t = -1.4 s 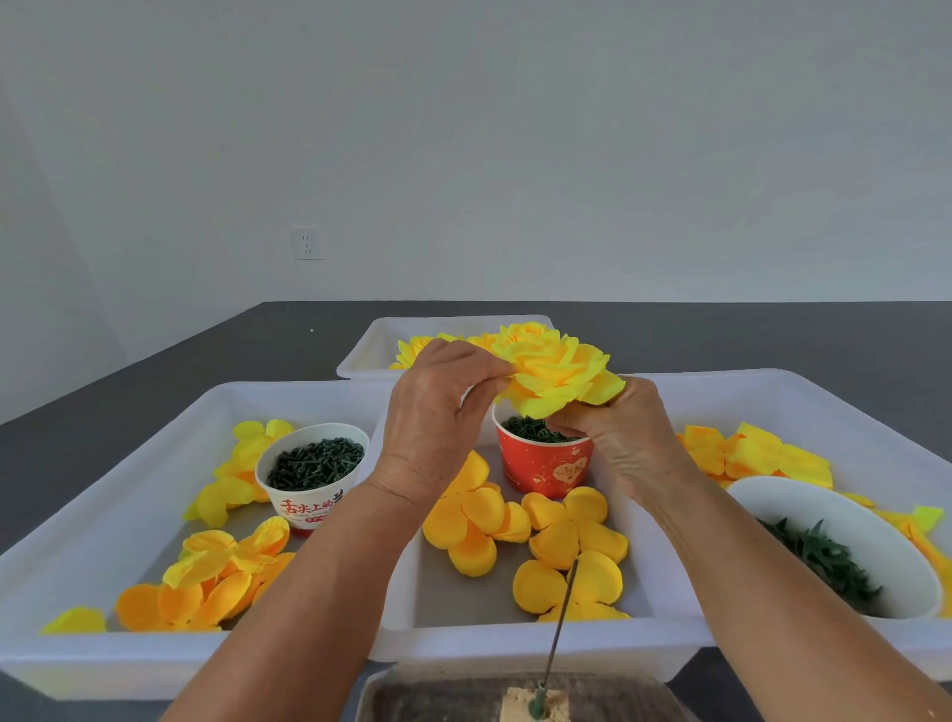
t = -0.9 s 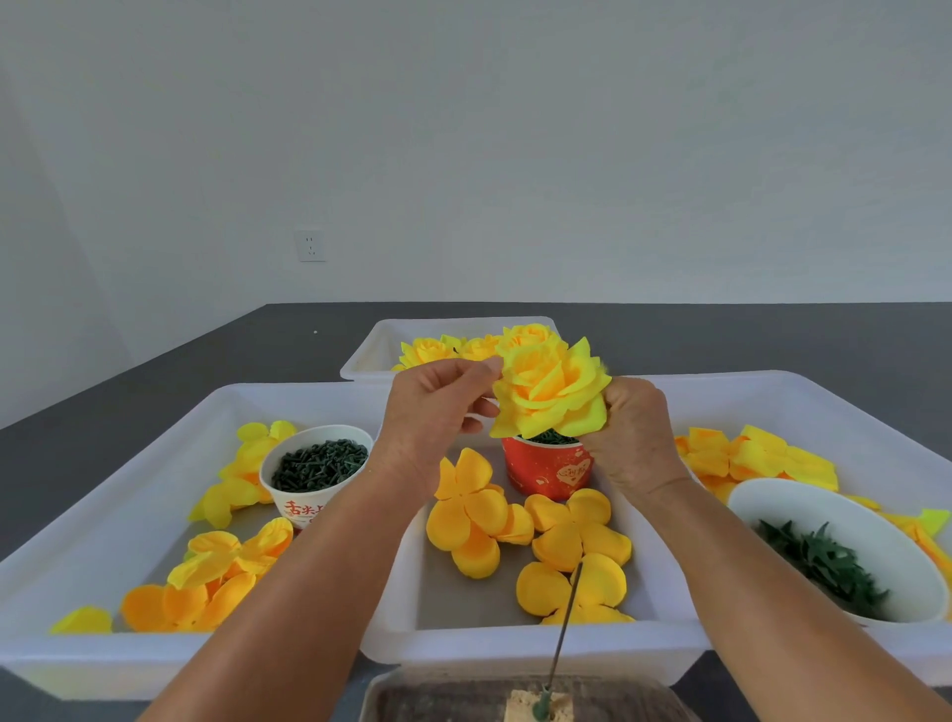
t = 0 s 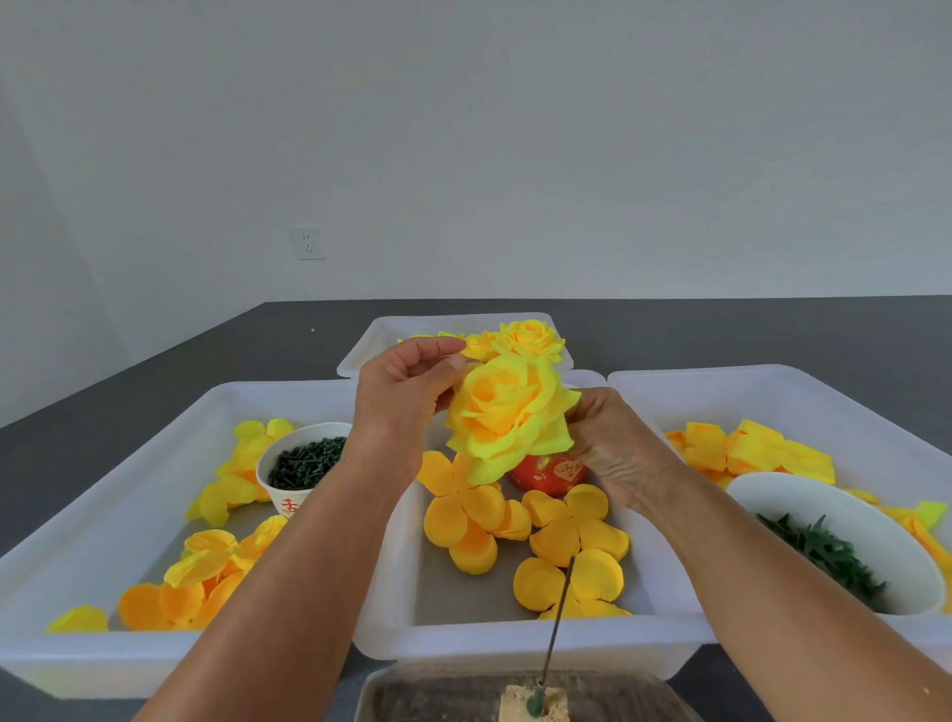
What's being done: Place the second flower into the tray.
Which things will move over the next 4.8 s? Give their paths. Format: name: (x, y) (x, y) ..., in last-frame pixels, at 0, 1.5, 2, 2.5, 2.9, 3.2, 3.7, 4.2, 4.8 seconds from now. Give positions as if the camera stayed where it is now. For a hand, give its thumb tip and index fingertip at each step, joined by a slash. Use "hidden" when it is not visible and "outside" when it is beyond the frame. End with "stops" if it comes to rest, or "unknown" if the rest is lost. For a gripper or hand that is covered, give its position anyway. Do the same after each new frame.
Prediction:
yellow artificial rose: (509, 412) (551, 362) (558, 357) (555, 359) (538, 379) (523, 401) (525, 410) (503, 403) (512, 399)
left hand: (460, 363)/(467, 348) (527, 432)/(539, 426) (546, 472)/(528, 497) (508, 441)/(523, 447) (492, 379)/(485, 383) (478, 372)/(471, 370) (487, 395)/(483, 397) (464, 396)/(455, 399) (474, 376)/(473, 387)
right hand: (518, 438)/(512, 423) (538, 397)/(547, 374) (542, 393)/(553, 378) (544, 394)/(558, 372) (529, 399)/(539, 395) (528, 416)/(522, 407) (528, 413)/(523, 408) (543, 369)/(517, 387) (523, 388)/(523, 396)

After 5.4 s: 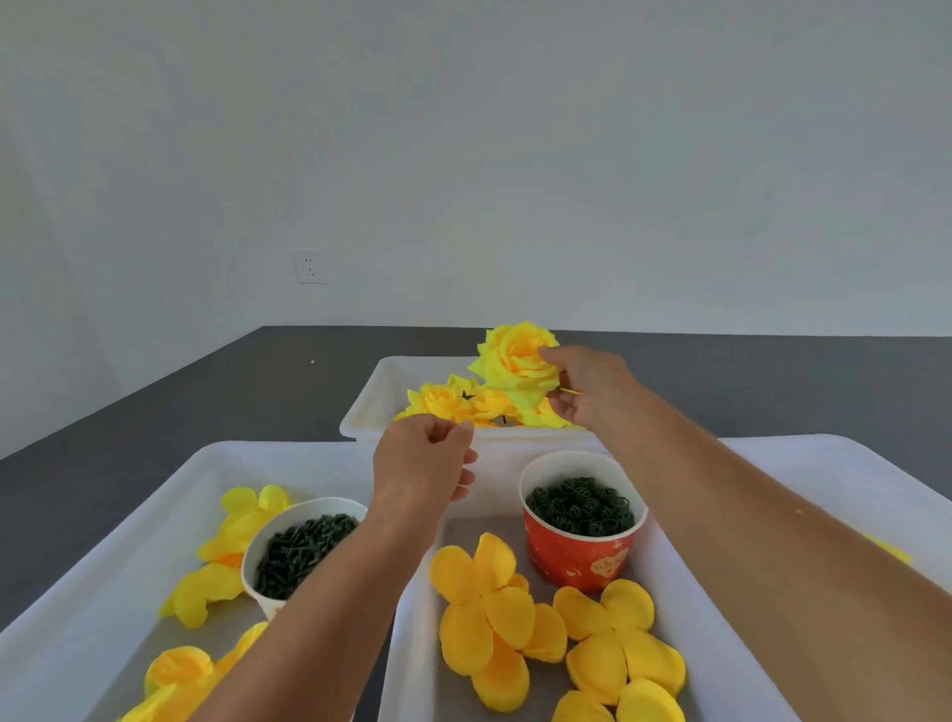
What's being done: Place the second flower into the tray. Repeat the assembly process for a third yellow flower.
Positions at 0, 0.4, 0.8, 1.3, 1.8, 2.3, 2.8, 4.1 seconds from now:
yellow artificial rose: (518, 362) (495, 393) stops
small yellow petal piece: outside outside outside outside outside outside outside (291, 601)
left hand: (461, 421)/(469, 439) (459, 429)/(468, 447) (451, 431)/(464, 450) (316, 447)/(330, 459) (187, 691)/(151, 684) (165, 613)/(166, 615) outside (247, 581)/(273, 523)
right hand: (527, 357)/(540, 363) (498, 380)/(529, 382) (509, 368)/(530, 371) (448, 496)/(450, 509) (323, 600)/(335, 614) (322, 587)/(327, 605) (295, 631)/(288, 639) (322, 584)/(303, 566)

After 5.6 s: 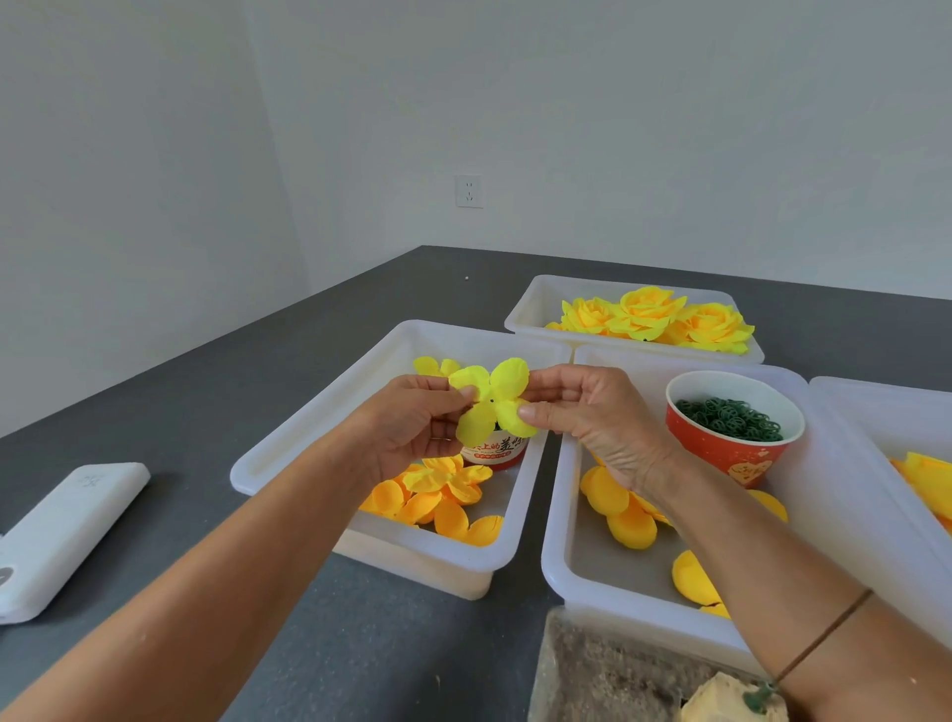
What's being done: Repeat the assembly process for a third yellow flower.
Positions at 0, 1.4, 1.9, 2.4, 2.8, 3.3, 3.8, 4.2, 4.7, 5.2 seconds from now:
small yellow petal piece: (492, 402) (455, 475) stops
stack of orange-yellow petal layers: (610, 490) (641, 489) (667, 475) (700, 431) (699, 450) (682, 425) (677, 424) (678, 399) (729, 411) (705, 439)
golden four-lobed petal piece: (701, 585) (701, 585) (701, 585) (701, 585) (701, 585) (701, 585) (721, 572) (653, 564) stops
left hand: (477, 394)/(486, 406) (615, 435)/(622, 435) (627, 435)/(646, 418) (659, 407)/(670, 372) (683, 443)/(674, 433) (651, 407)/(648, 411) (656, 397)/(651, 403) (648, 362)/(648, 368) (705, 380)/(707, 376) (703, 423)/(685, 423)
right hand: (517, 415)/(515, 382) (694, 535)/(696, 523) (672, 560)/(676, 543) (710, 427)/(703, 423) (695, 437)/(703, 433) (674, 490)/(676, 477) (668, 536)/(671, 525) (691, 456)/(690, 448) (762, 370)/(720, 375) (712, 398)/(719, 419)

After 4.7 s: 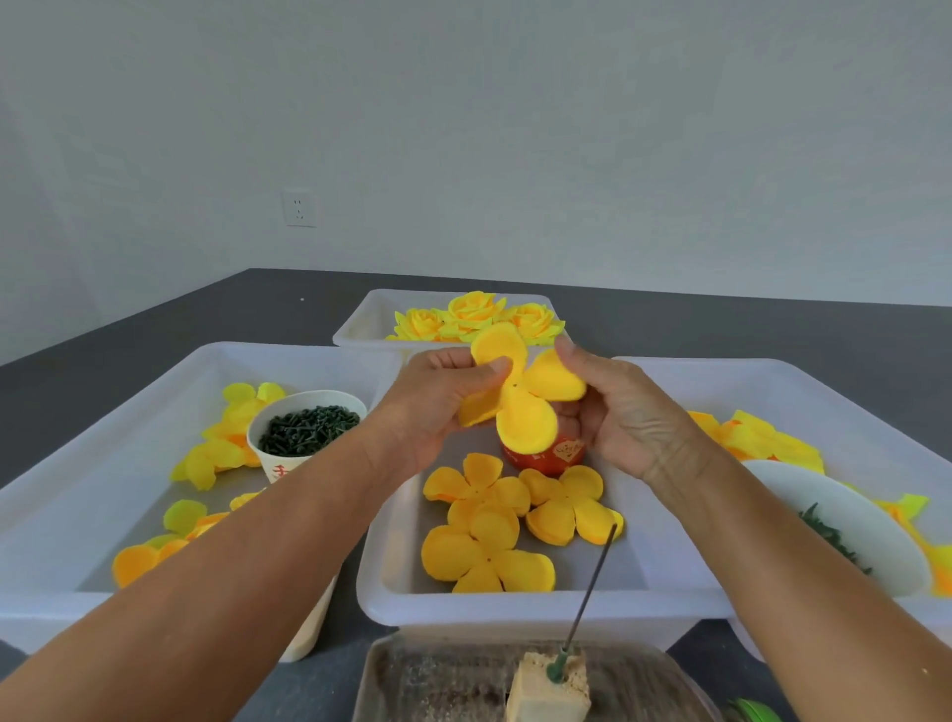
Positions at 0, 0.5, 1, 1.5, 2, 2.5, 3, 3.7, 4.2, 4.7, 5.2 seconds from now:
stack of orange-yellow petal layers: (516, 386) (505, 419) (493, 401) (534, 434) (528, 414) (523, 404) (519, 407) (511, 405) (525, 428) (522, 389) (496, 415)
left hand: (512, 366)/(517, 363) (519, 408)/(501, 410) (513, 374)/(508, 366) (525, 392)/(512, 417) (507, 373)/(503, 397) (499, 366)/(486, 394) (522, 380)/(523, 371) (511, 367)/(511, 372) (521, 384)/(497, 408) (516, 358)/(507, 379) (524, 374)/(512, 384)
right hand: (551, 348)/(522, 359) (522, 383)/(532, 402) (539, 368)/(517, 374) (522, 381)/(525, 389) (535, 368)/(521, 378) (532, 365)/(532, 367) (534, 383)/(536, 379) (533, 374)/(519, 380) (526, 386)/(535, 401) (549, 355)/(531, 364) (519, 385)/(522, 391)

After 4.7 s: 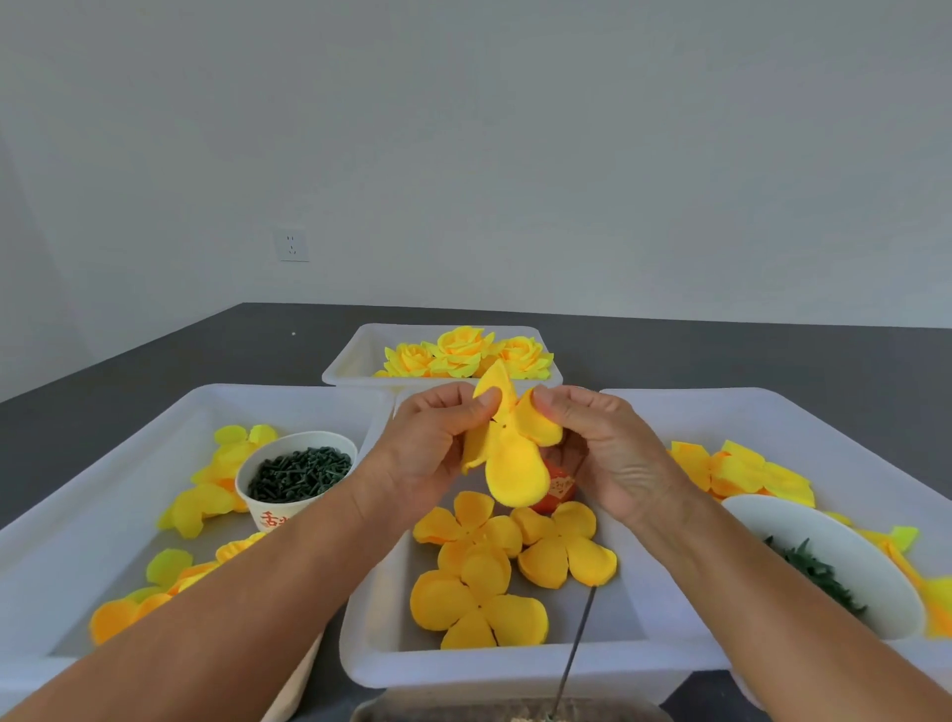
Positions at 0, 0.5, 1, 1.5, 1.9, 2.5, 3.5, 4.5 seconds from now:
stack of orange-yellow petal layers: (509, 430) (484, 456) (496, 449) (516, 458) (515, 450) (462, 397) (497, 464) (520, 465)
thin lemon-yellow petal layer: hidden hidden hidden hidden hidden (554, 408) (540, 560) (540, 560)
left hand: (501, 399)/(494, 419) (511, 413)/(499, 425) (499, 414)/(502, 420) (507, 421)/(508, 424) (501, 415)/(504, 410) (440, 376)/(441, 373) (499, 425)/(503, 420) (507, 440)/(513, 425)
right hand: (534, 397)/(517, 404) (507, 424)/(509, 431) (517, 421)/(506, 424) (520, 419)/(528, 421) (516, 410)/(546, 435) (565, 405)/(576, 400) (509, 416)/(503, 436) (511, 427)/(547, 444)

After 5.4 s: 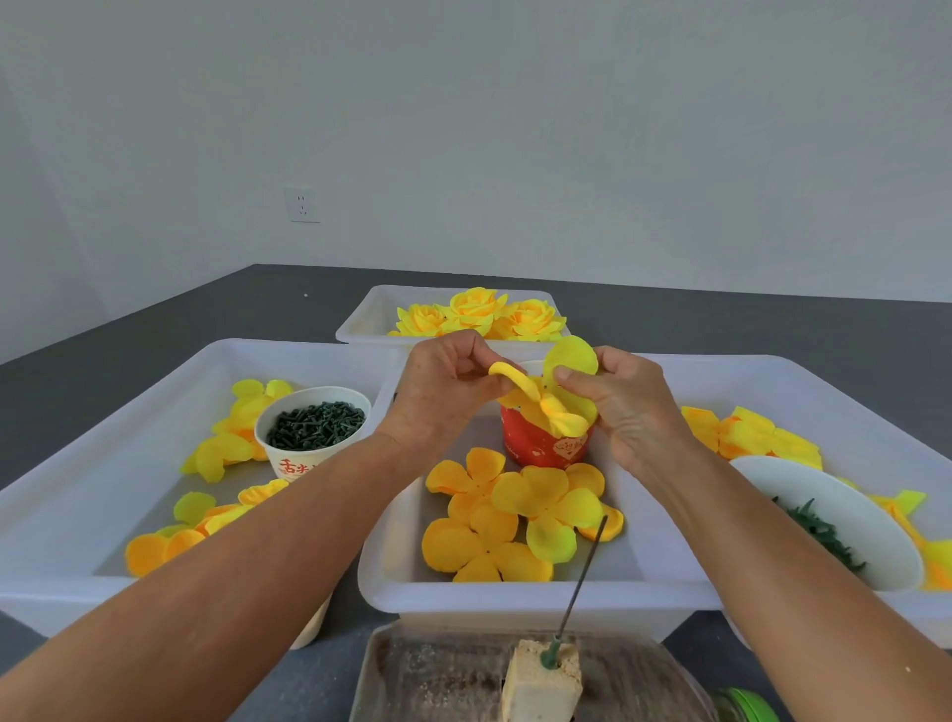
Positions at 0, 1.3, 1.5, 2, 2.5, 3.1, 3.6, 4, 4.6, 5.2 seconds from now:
stack of orange-yellow petal layers: (535, 399) (468, 361) (470, 362) (468, 361) (467, 367) (482, 544) stops
thin lemon-yellow petal layer: (547, 511) (547, 511) (547, 511) (547, 511) (547, 511) (547, 511) (547, 511) (547, 511) (551, 513) (524, 441)
thin lemon-yellow petal layer: (565, 377) (541, 412) (541, 417) (540, 406) (553, 403) (563, 392) (523, 381) (521, 390) (506, 376) (506, 380)
left hand: (508, 381)/(502, 377) (449, 337)/(448, 344) (450, 336)/(449, 344) (448, 337)/(447, 343) (450, 348)/(455, 349) (547, 462)/(516, 486) (505, 387)/(491, 392) (512, 367)/(486, 395) (483, 358)/(468, 394) (492, 367)/(491, 381)
right hand: (544, 371)/(555, 359) (525, 406)/(545, 415) (521, 404)/(541, 414) (526, 393)/(535, 404) (538, 380)/(547, 388) (551, 350)/(578, 375) (528, 386)/(531, 375) (521, 389)/(544, 402) (573, 517)/(584, 494) (546, 447)/(541, 440)

